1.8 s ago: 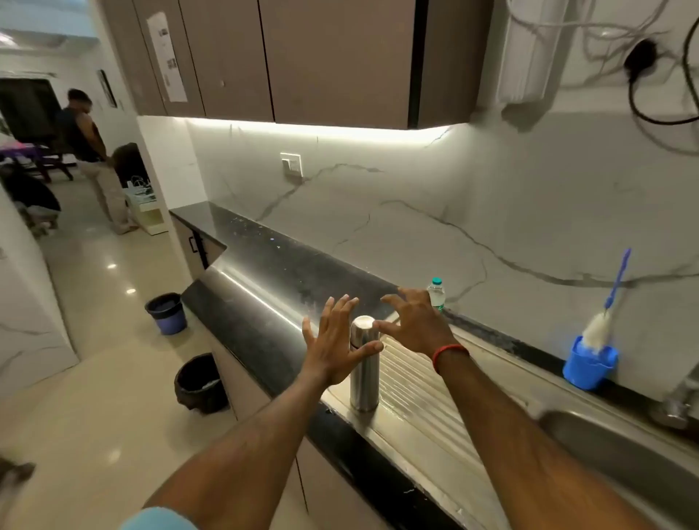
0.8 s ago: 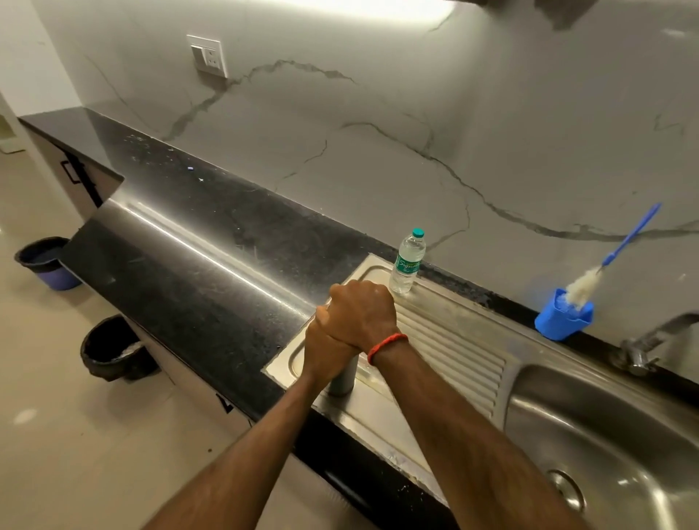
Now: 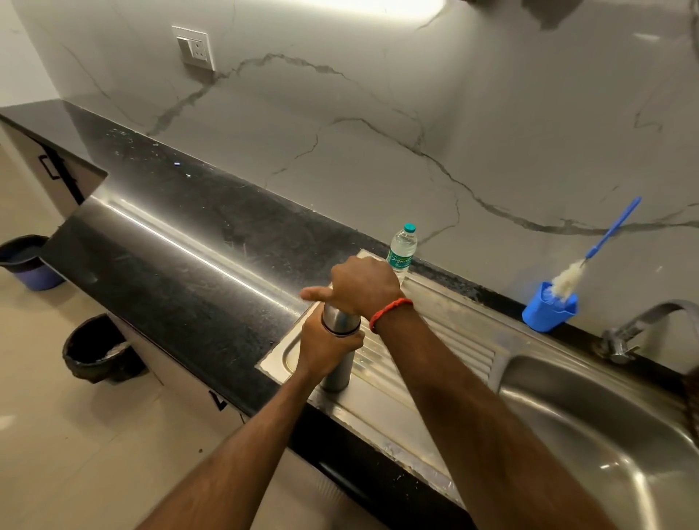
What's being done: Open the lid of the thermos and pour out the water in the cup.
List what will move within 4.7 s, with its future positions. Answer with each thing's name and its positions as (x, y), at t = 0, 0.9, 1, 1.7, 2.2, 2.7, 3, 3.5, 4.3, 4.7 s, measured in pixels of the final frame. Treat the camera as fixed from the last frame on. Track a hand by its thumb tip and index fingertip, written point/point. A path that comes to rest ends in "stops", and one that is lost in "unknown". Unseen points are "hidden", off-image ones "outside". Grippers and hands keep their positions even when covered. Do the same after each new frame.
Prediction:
steel thermos cup lid: (340, 313) (341, 314) (341, 312) (382, 328) (374, 348) stops
right hand: (304, 298)/(348, 298) (327, 317)/(330, 302) (345, 319)/(324, 307) (393, 344)/(372, 318) (385, 357)/(365, 336) (353, 290)/(358, 284) (312, 315)/(344, 302) (325, 322)/(335, 303) (323, 327)/(334, 301) (326, 318)/(337, 300)

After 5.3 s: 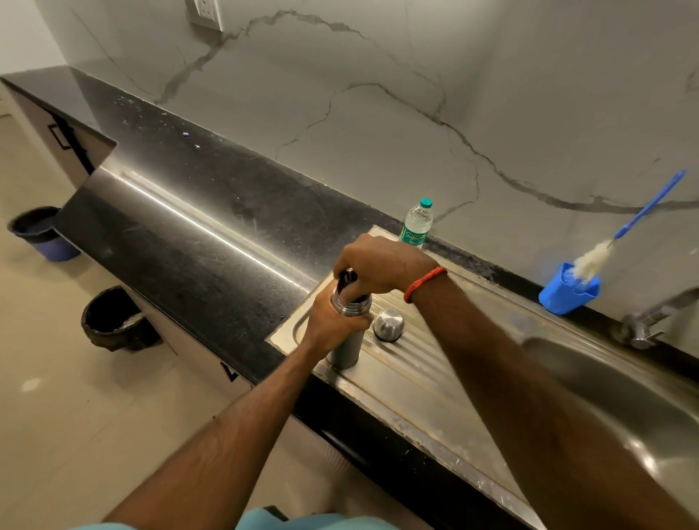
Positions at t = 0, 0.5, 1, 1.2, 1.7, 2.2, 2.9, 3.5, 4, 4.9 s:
stainless steel thermos body: (346, 338) (345, 337) (345, 338) (344, 335) (345, 329) (346, 328) (346, 327) (366, 320) (459, 330) (692, 426)
black thermos stopper: (349, 282) (348, 283) (347, 283) (354, 270) (410, 279) (418, 338) (420, 347) stops
left hand: (371, 321)/(360, 290) (369, 320)/(357, 288) (369, 321)/(357, 292) (369, 323)/(357, 292) (369, 323)/(357, 291) (367, 323)/(355, 292) (372, 328)/(348, 289) (393, 311)/(375, 279) (488, 326)/(477, 287) outside
right hand: (344, 298)/(334, 276) (345, 310)/(326, 269) (342, 299)/(334, 275) (356, 287)/(338, 261) (409, 300)/(398, 271) (418, 359)/(410, 330) (403, 332)/(406, 301) (361, 332)/(373, 275) (440, 331)/(467, 279) (657, 410)/outside

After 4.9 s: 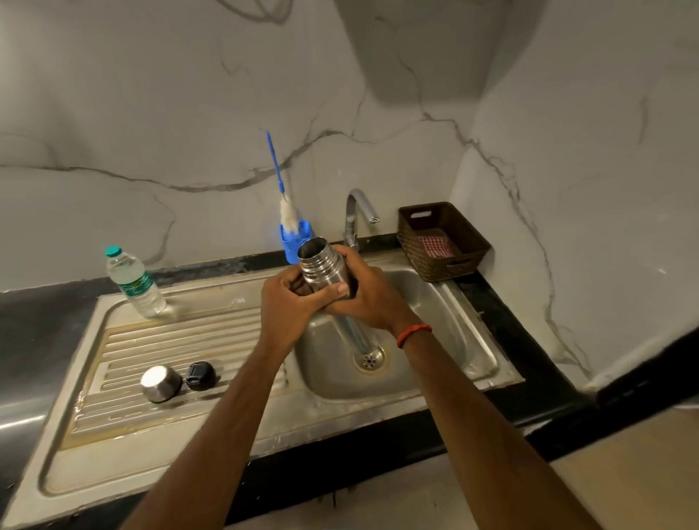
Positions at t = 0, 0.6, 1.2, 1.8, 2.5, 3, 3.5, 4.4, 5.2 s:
stainless steel thermos body: (340, 301) (424, 296) (458, 300) (477, 293) (488, 287) (501, 283) (503, 284) (509, 270) (518, 252)
left hand: (343, 288)/(326, 267) (352, 315)/(335, 285) (361, 304)/(347, 276) (363, 304)/(351, 276) (361, 310)/(351, 277) (361, 314)/(353, 276) (356, 311)/(342, 270) stops
right hand: (321, 306)/(328, 250) (393, 304)/(400, 249) (425, 310)/(431, 258) (443, 303)/(448, 250) (455, 293)/(457, 243) (466, 288)/(464, 242) (468, 288)/(467, 242) (477, 277)/(470, 231) (484, 263)/(478, 211)

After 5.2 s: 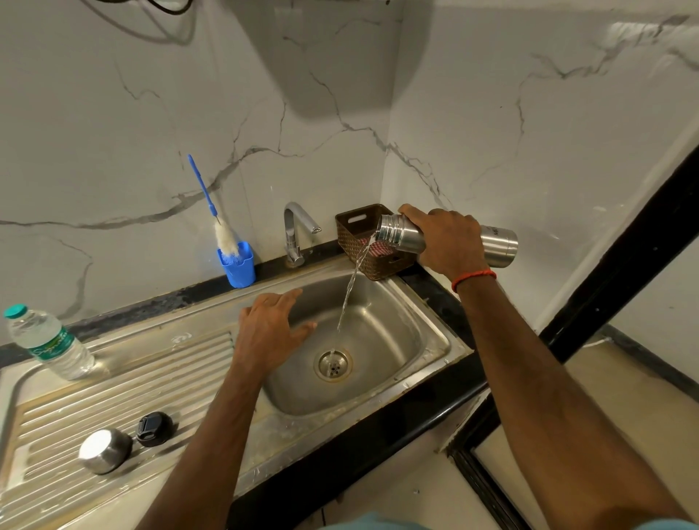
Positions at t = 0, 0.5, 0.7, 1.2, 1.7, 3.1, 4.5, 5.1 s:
stainless steel thermos body: (448, 239) (450, 235) (449, 236) (450, 234) (447, 226) (450, 228) (460, 227) (467, 224)
right hand: (421, 254)/(409, 208) (423, 250)/(410, 204) (422, 251)/(409, 206) (421, 250)/(408, 206) (421, 240)/(406, 199) (424, 241)/(408, 206) (434, 242)/(420, 208) (440, 242)/(426, 208)

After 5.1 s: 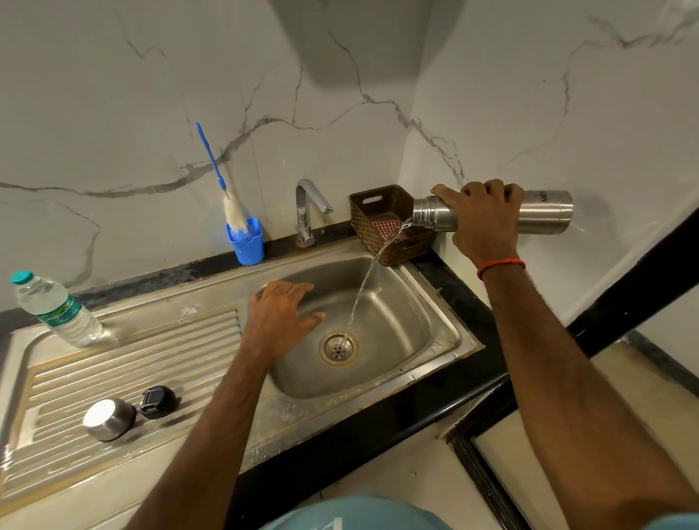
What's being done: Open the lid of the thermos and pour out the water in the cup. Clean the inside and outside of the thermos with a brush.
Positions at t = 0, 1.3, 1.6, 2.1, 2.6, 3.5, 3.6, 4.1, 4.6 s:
stainless steel thermos body: (493, 213) (483, 205) (478, 202) (444, 207) (413, 198) (327, 284) (319, 287) (247, 286) (196, 278)
left hand: (323, 312)/(308, 281) (323, 316)/(309, 284) (321, 319)/(307, 286) (317, 320)/(301, 287) (310, 321)/(294, 290) (300, 330)/(274, 290) (303, 327)/(271, 284) (264, 290)/(233, 263) (219, 282)/(178, 258)
right hand: (460, 231)/(449, 193) (443, 218)/(434, 190) (438, 216)/(427, 190) (405, 236)/(393, 213) (383, 242)/(367, 223) (312, 296)/(315, 241) (302, 298)/(302, 245) (230, 285)/(221, 238) (217, 208)/(229, 194)

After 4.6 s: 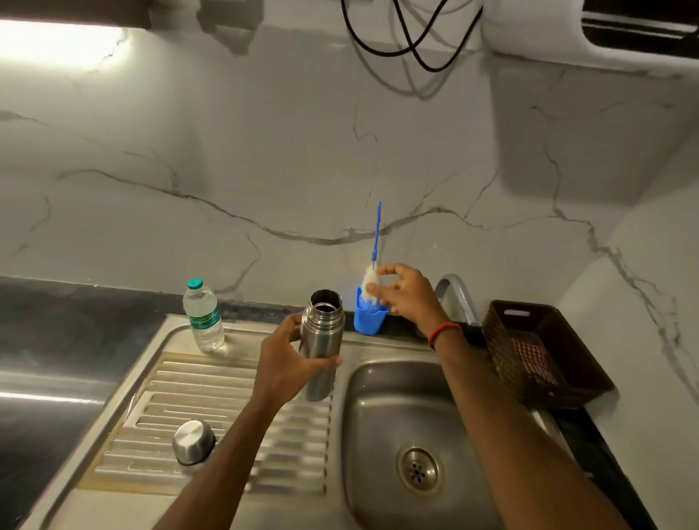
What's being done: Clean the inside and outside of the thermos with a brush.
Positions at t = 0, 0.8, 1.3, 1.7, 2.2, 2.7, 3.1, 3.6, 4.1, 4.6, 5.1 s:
stainless steel thermos body: (321, 349) (312, 339) (310, 349) (334, 374) (362, 401) (359, 392) (365, 382) (363, 381) (370, 385) (365, 379) (370, 383)
blue and white bottle brush: (374, 262) (381, 250) (398, 228) (440, 229) (478, 227) (414, 280) (392, 322) (411, 304) (449, 278) (415, 305) (411, 329)
left hand: (340, 362)/(314, 321) (330, 353)/(307, 316) (327, 365)/(304, 325) (349, 393)/(336, 345) (388, 416)/(371, 361) (388, 397)/(370, 348) (391, 387)/(370, 344) (395, 383)/(373, 338) (403, 389)/(386, 337) (397, 379)/(380, 335) (404, 391)/(383, 338)
right hand: (366, 284)/(380, 271) (379, 230)/(381, 244) (401, 206)/(396, 219) (455, 184)/(440, 207) (515, 164)/(484, 199) (421, 238)/(412, 263) (396, 284)/(392, 303) (437, 255)/(424, 277) (475, 237)/(457, 258) (423, 275)/(411, 298) (431, 292)/(420, 314)

